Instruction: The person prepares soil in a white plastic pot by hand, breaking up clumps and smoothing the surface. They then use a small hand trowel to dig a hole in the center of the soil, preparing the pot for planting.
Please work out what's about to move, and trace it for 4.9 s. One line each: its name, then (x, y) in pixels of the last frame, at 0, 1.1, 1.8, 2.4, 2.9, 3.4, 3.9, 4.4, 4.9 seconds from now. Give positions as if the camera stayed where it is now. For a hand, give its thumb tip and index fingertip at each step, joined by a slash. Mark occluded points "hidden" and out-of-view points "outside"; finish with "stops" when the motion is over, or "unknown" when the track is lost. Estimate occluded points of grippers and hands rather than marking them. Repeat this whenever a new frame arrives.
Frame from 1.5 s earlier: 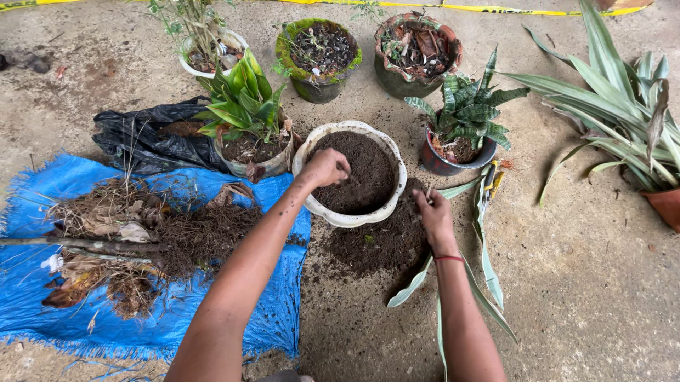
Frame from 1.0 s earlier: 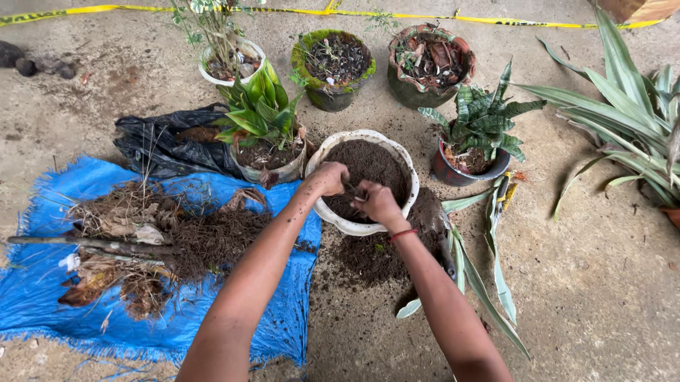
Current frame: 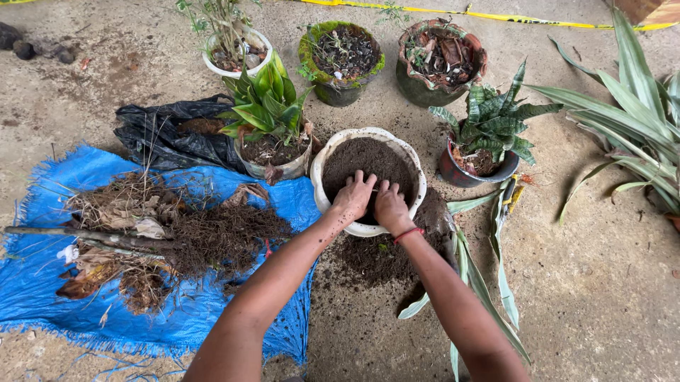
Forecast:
left hand: (362, 208)/(372, 180) (352, 204)/(350, 199) (368, 190)/(365, 184) (344, 159)/(347, 150) (345, 160)/(352, 153) (358, 212)/(356, 205) (371, 191)/(375, 181) (361, 164)/(362, 159) (273, 168)/(270, 163)
right hand: (373, 218)/(389, 185) (393, 193)/(389, 175) (377, 194)/(381, 176) (362, 178)/(370, 168) (374, 145)/(364, 137) (375, 216)/(390, 204) (387, 170)/(392, 162) (376, 158)/(386, 150) (309, 181)/(312, 183)

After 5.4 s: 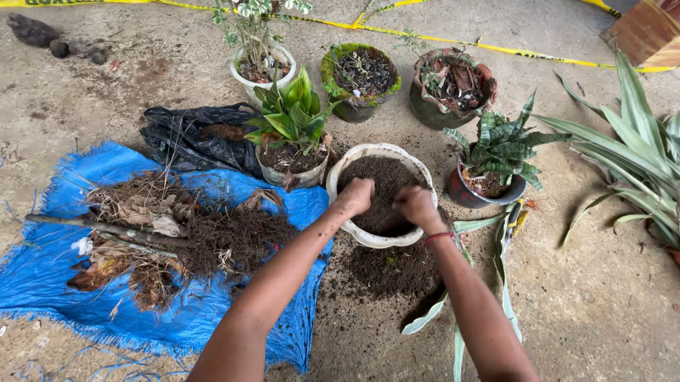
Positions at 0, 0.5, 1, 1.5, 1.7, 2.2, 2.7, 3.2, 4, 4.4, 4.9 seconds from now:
hand trowel with black handle: (450, 233) (450, 233) (450, 233) (450, 233) (450, 233) (450, 233) (450, 233) (422, 248) (438, 224) (465, 205) (444, 186)
left hand: (364, 197)/(369, 193) (383, 180)/(382, 177) (378, 196)/(378, 194) (383, 187)/(383, 182) (382, 183)/(383, 180) (365, 184)/(365, 180) (316, 191)/(314, 185) (411, 255)/(406, 244) (448, 228)/(446, 223) (323, 230)/(311, 213) (361, 228)/(329, 215)
right hand: (391, 206)/(394, 203) (409, 188)/(405, 178) (395, 215)/(393, 216) (400, 188)/(397, 186) (400, 212)/(414, 201) (384, 188)/(382, 187) (338, 192)/(340, 189) (425, 258)/(428, 251) (434, 231)/(433, 217) (473, 218)/(469, 216) (448, 183)/(449, 182)

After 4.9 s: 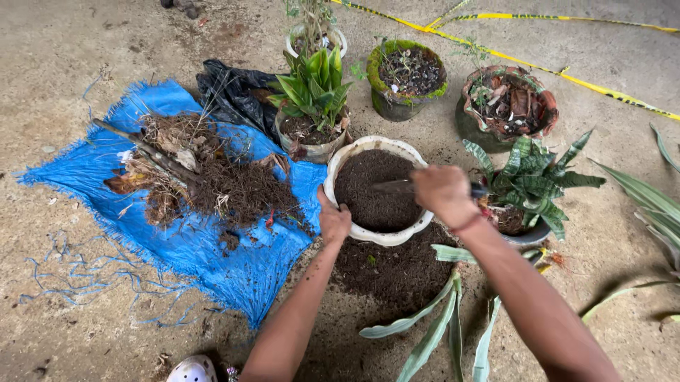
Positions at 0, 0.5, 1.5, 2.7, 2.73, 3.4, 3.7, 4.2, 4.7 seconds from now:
hand trowel with black handle: (427, 189) (411, 186) (420, 188) (403, 191) (401, 193) (418, 196) (412, 191) (415, 202) (421, 195)
left hand: (341, 206)/(315, 185) (339, 203)/(314, 185) (338, 199)/(322, 172) (363, 201)/(352, 184) (364, 200)/(352, 183) (365, 203)/(359, 188) (363, 201)/(359, 199) (375, 207)/(367, 191) (363, 201)/(362, 200)
right hand: (428, 185)/(433, 186) (403, 186)/(413, 184) (418, 197)/(424, 192) (403, 185)/(410, 184) (401, 185)/(408, 185) (410, 184)/(414, 187) (407, 188)/(415, 181) (411, 187)/(418, 184) (421, 186)/(415, 167)

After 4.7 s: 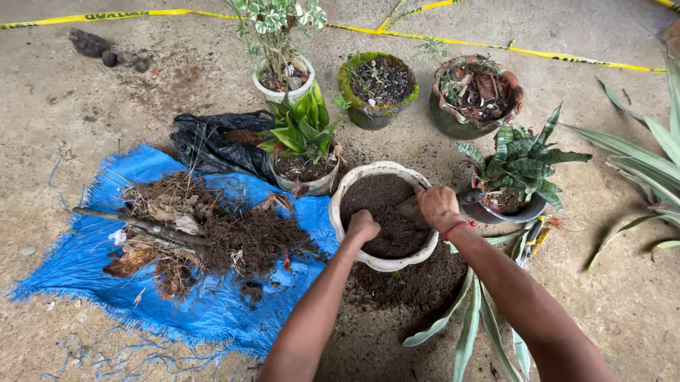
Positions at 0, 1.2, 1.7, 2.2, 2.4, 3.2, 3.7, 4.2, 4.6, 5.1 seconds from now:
hand trowel with black handle: (433, 206) (437, 215) (440, 203) (457, 200) (456, 201) (413, 202) (426, 186) (446, 214) (440, 212) (441, 213)
left hand: (376, 225)/(373, 223) (379, 228)/(359, 215) (383, 209)/(376, 194) (376, 194)/(377, 185) (382, 213)/(387, 202) (355, 221)/(354, 189) (370, 226)/(364, 199) (374, 234)/(373, 202) (376, 220)/(375, 213) (370, 229)/(368, 224)
right hand: (432, 197)/(419, 180) (414, 212)/(429, 205) (433, 191)/(433, 190) (449, 187)/(455, 197) (446, 186)/(450, 197) (401, 196)/(400, 190) (419, 182)/(417, 177) (447, 201)/(443, 194) (438, 198)/(439, 197) (435, 206)/(441, 208)

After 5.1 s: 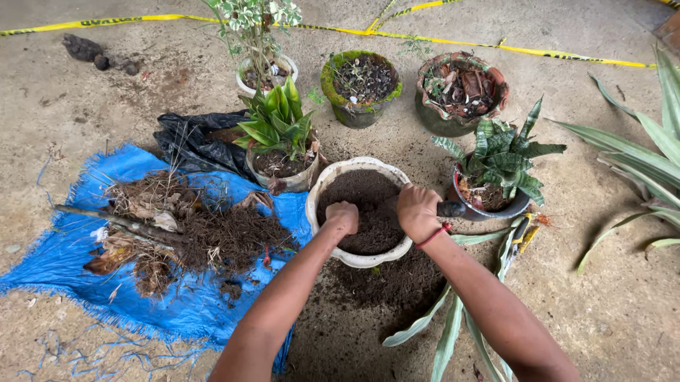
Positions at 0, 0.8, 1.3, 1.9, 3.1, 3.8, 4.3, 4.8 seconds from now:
left hand: (348, 227)/(348, 222) (355, 217)/(354, 214) (359, 213)/(368, 215) (346, 226)/(350, 226) (351, 225)/(349, 230) (355, 228)/(348, 227) (353, 226)/(347, 229) (373, 194)/(359, 192)

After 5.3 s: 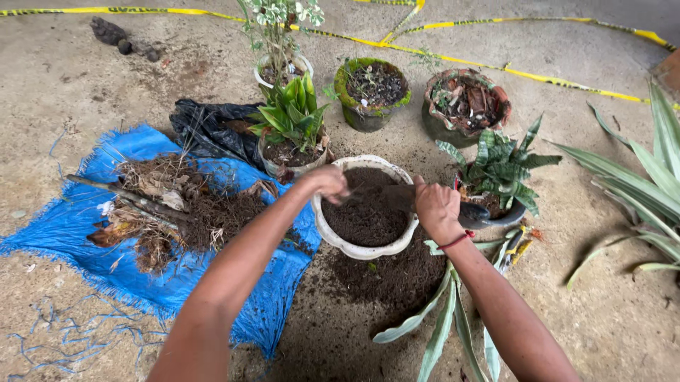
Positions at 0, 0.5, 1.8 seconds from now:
left hand: (349, 195)/(345, 195) (367, 215)/(360, 208) (373, 211)/(366, 209)

